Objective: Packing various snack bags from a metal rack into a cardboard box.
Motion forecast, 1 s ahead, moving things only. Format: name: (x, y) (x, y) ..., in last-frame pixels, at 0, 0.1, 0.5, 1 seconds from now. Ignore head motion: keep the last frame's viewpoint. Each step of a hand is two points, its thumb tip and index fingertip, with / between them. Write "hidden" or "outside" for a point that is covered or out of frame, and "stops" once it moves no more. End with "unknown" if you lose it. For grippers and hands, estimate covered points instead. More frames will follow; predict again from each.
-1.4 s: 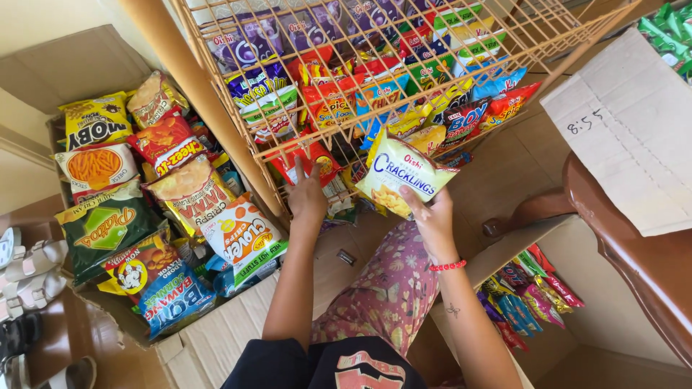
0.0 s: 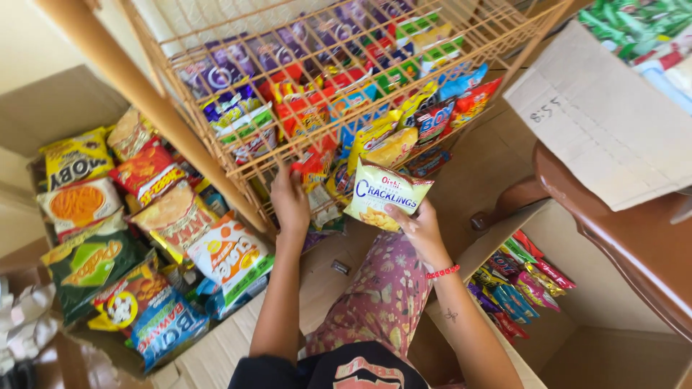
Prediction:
pale yellow Oishi Cracklings bag: (386, 198) (395, 196) (499, 262) outside
red Spicy Seafood Curls bag: (315, 162) (322, 168) (418, 224) (524, 298)
left hand: (295, 173)/(295, 169) (296, 186)/(295, 174) (395, 197)/(400, 186) (528, 250)/(537, 276)
right hand: (388, 207)/(395, 189) (399, 205)/(404, 188) (525, 265)/(534, 245) outside

